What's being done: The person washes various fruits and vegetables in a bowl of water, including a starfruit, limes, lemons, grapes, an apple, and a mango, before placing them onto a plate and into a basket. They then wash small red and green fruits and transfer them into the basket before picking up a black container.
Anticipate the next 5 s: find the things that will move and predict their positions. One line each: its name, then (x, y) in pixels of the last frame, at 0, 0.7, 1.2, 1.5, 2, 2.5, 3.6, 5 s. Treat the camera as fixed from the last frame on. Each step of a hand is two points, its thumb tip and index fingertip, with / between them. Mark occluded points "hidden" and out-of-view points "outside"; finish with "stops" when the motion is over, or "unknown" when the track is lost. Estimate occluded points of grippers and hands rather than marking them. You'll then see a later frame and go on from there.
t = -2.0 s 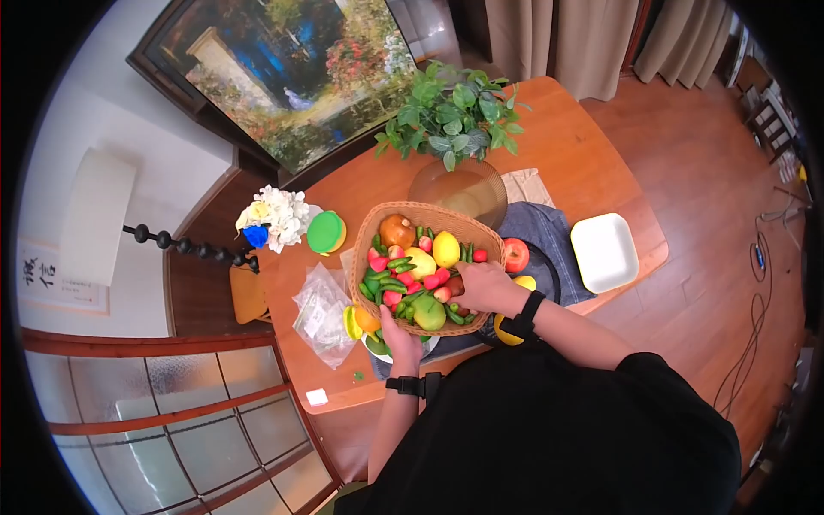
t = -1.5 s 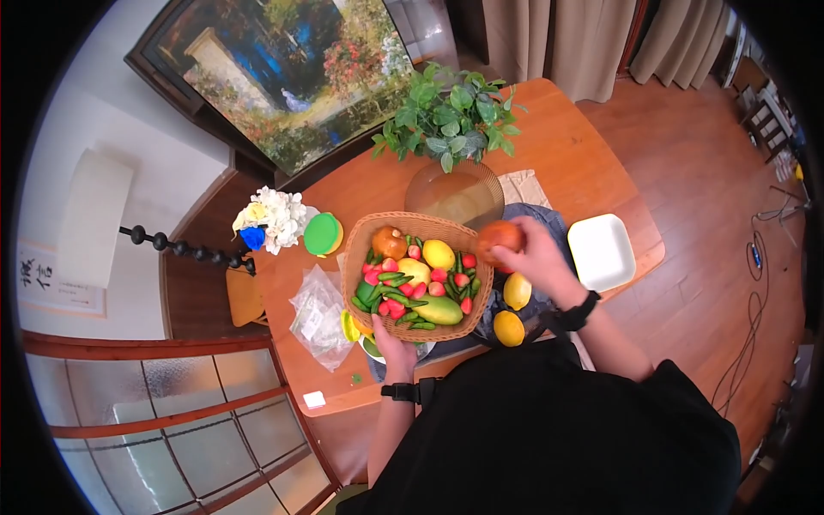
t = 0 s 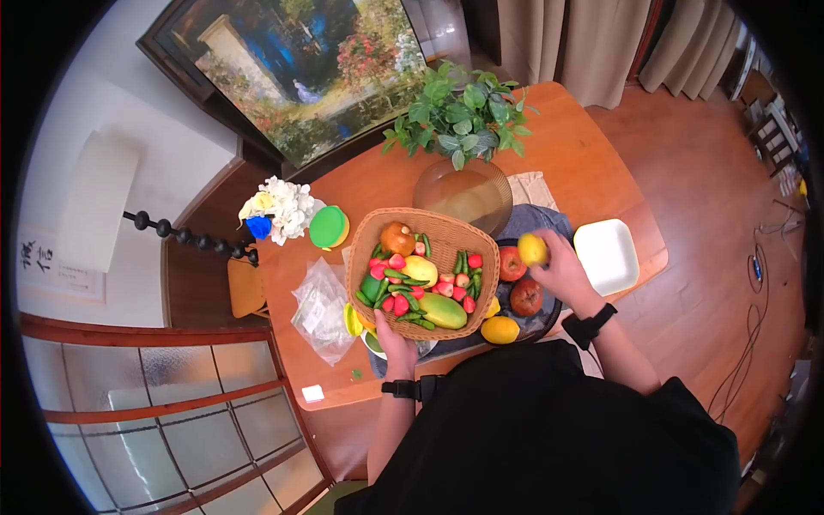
wicker basket: hidden (434, 268) (419, 265) (421, 264) (424, 263) (417, 265) (449, 269) (441, 270)
small yellow lemon: (533, 250) (523, 273) stops
yellow mango: (420, 270) (424, 264) (521, 250) (544, 277) (544, 293) stops
green-yellow mango: (443, 310) (443, 310) (443, 310) (443, 310) (450, 300) (471, 286) (537, 253) (537, 253)
brown pear: (397, 238) (397, 238) (397, 238) (397, 238) (397, 238) (397, 238) hidden (506, 252)
right hand: (535, 265)/(535, 236) (436, 279)/(432, 251) (528, 261)/(531, 241) (551, 286)/(557, 267) (458, 303)/(458, 285) (479, 288)/(487, 276) (447, 258)/(432, 239) (504, 273)/(505, 227)

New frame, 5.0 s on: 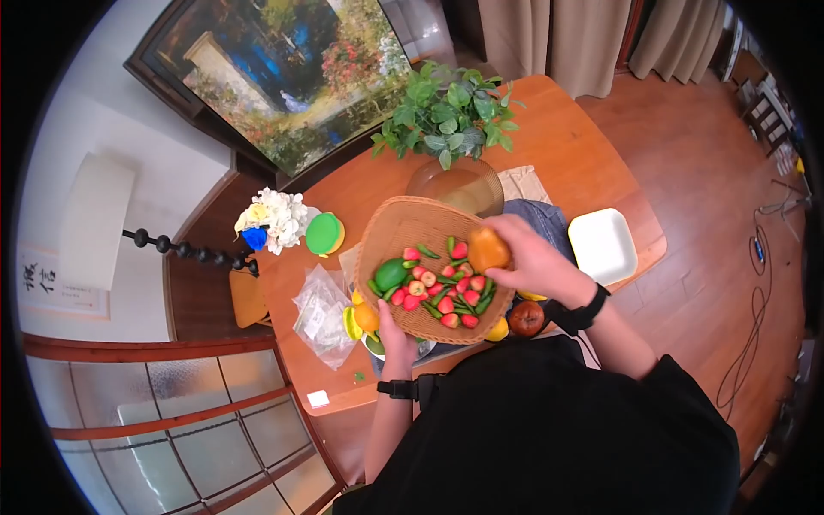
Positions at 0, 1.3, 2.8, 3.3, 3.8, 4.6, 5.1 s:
wicker basket: (434, 270) (427, 260) (393, 266) (485, 207) (577, 169) (547, 167) (547, 167)
brown pear: (488, 250) (521, 273) stops
green lime: (390, 274) (390, 274) (505, 301) stops
left hand: (377, 301)/(394, 287) (367, 294)/(384, 280) (342, 306)/(358, 290) (417, 241)/(430, 230) (455, 291)/(450, 275) (505, 314)/(501, 285) (505, 317)/(503, 290)
right hand: (493, 269)/(491, 223) (523, 271)/(529, 247) (521, 305)/(517, 278) (558, 225)/(550, 219) (621, 204)/(617, 202) (572, 238)/(572, 239) (541, 291)/(538, 271)

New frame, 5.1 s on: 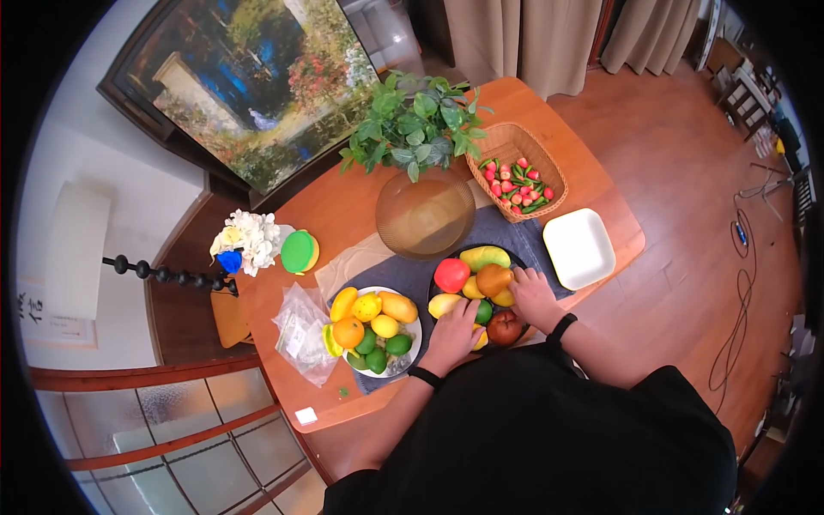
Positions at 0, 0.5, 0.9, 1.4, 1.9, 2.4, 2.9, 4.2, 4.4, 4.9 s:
yellow mango: (506, 296) (506, 296) (506, 296) (506, 296) (506, 296) (506, 296) (505, 293) (558, 248) (572, 239) (563, 247)
brown pear: (494, 279) (494, 279) (494, 279) (489, 285) (509, 273) (512, 275) (525, 283) stops
large golden lemon: (478, 337) (478, 337) (478, 337) (478, 337) (478, 337) (478, 337) (479, 338) (457, 301) (462, 301) (472, 292)
left hand: (481, 327)/(477, 301) (460, 321)/(457, 298) (454, 326)/(453, 298) (453, 330)/(444, 303) (454, 320)/(438, 306) (449, 326)/(443, 308) (473, 353)/(481, 326) (465, 316)/(448, 288) (465, 315)/(449, 287) (477, 308)/(459, 280)
right hand: (516, 299)/(512, 279) (520, 299)/(511, 274) (523, 291)/(517, 276) (499, 298)/(490, 269) (516, 285)/(519, 255) (516, 286)/(525, 253) (526, 308)/(516, 291) (560, 261)/(562, 241) (571, 248)/(581, 225) (552, 261)/(561, 237)

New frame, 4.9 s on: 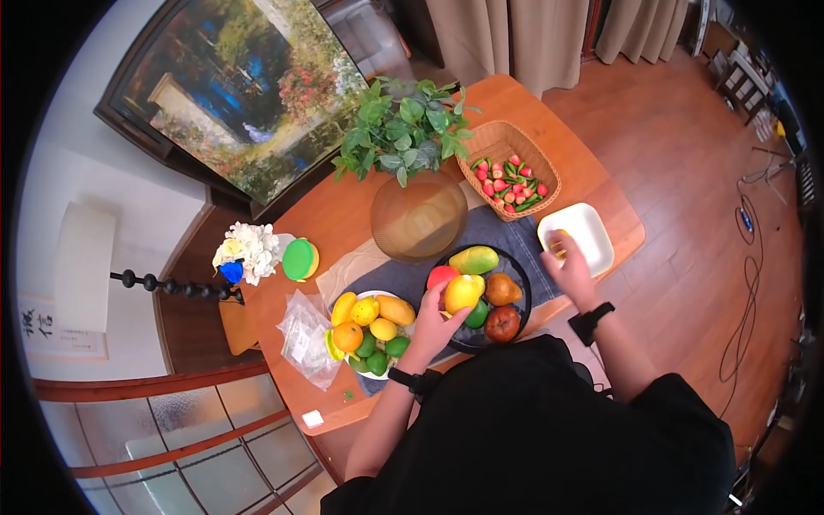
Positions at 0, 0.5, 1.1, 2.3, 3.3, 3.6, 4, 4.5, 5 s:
small yellow lemon: (466, 294) (466, 294) (466, 294) (466, 294) (466, 294) (466, 294) (466, 294) (476, 288) (550, 214)
brown pear: (502, 288) (502, 288) (502, 288) (584, 252) (587, 258) stops
red apple: (443, 279) (443, 279) (443, 279) (443, 279) (444, 293) (451, 293) (455, 295) (444, 310) (446, 296)
large golden lemon: (462, 294) (588, 227) (576, 225) stops
pale yellow mango: hidden (452, 311) (449, 313) (432, 312) (574, 228) (602, 234) stops
left hand: (467, 310)/(449, 283) (461, 315)/(452, 285) (448, 328)/(440, 303) (439, 323)/(420, 307) (447, 304)/(437, 283) (447, 311)/(434, 284) (458, 313)/(445, 277) (447, 316)/(433, 291) (448, 313)/(435, 277)
right hand: (543, 260)/(552, 235) (579, 233)/(591, 211) (534, 264)/(536, 240) (579, 257)/(600, 235) (568, 244)/(583, 223) (598, 237)/(614, 231) (579, 235)/(591, 224) (486, 302)/(485, 282) (559, 221)/(553, 203)

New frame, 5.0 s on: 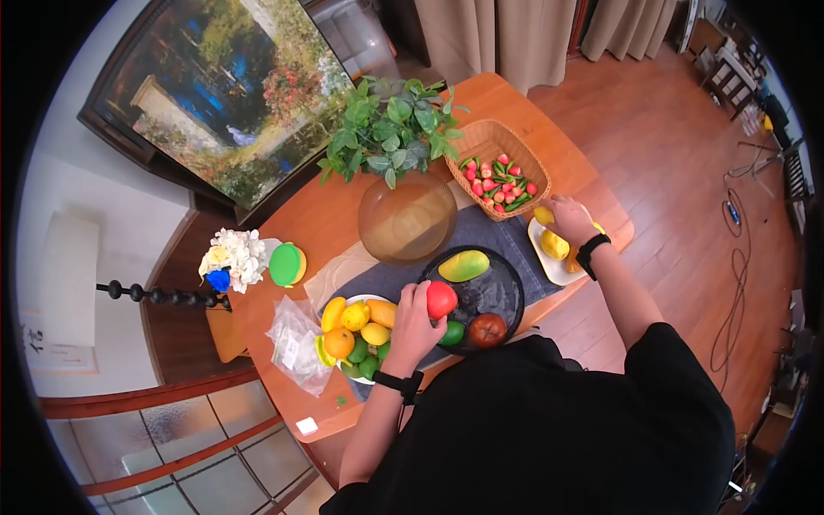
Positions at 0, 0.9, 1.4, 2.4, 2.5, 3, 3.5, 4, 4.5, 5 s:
green-yellow mango: (463, 265) (463, 265) (463, 265) (463, 265) (463, 265) (479, 269) (584, 194) (574, 208) stops
green lime: (451, 332) (451, 332) (451, 332) (462, 330) (461, 329) (451, 314) (447, 310) (448, 308) (477, 297) (561, 265)
red apple: (439, 300) (480, 291) (576, 226) (577, 236) stops
left hand: (442, 317)/(428, 281) (473, 304)/(457, 281) (446, 325)/(437, 303) (451, 342)/(453, 318) (449, 341)/(453, 318) (445, 329)/(436, 303) (443, 327)/(431, 304) (446, 326)/(432, 302) (475, 315)/(468, 288) (451, 317)/(442, 291)
right hand: (550, 221)/(545, 203) (493, 309)/(483, 263) (578, 240)/(580, 206) (499, 279)/(486, 254) (479, 282)/(465, 260) (494, 279)/(484, 251) (592, 203)/(586, 184) (579, 210)/(579, 192) (487, 310)/(480, 281) (563, 278)/(562, 257)

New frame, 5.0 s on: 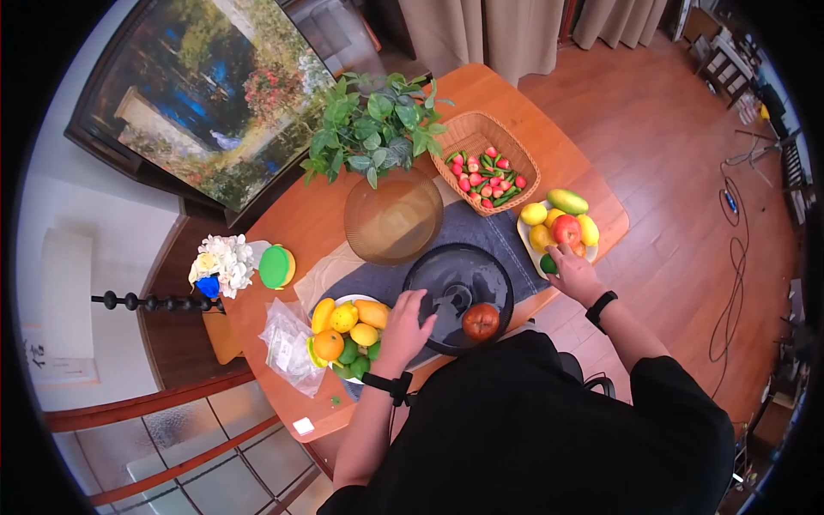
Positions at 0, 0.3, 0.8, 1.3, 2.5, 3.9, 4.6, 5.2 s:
wicker basket: (485, 164) (485, 164) (485, 164) (485, 164) (485, 164) (485, 164) (483, 163) (498, 149)
dark red pomegranate: (480, 322) (480, 322) (480, 322) (480, 312) (564, 191) (464, 279) (398, 335) (396, 327)
left hand: (436, 319)/(426, 293) (418, 314)/(408, 293) (411, 312)/(402, 299) (407, 325)/(392, 312) (395, 328)/(382, 318) (464, 280)/(453, 264) (396, 336)/(388, 326) (393, 328)/(385, 318)
right hand: (553, 275)/(551, 253) (551, 273)/(548, 257) (515, 300)/(501, 288) (492, 327)/(473, 300) (566, 192)/(575, 177) (477, 244)/(475, 269) (518, 164)/(528, 165) (541, 152)/(548, 154)

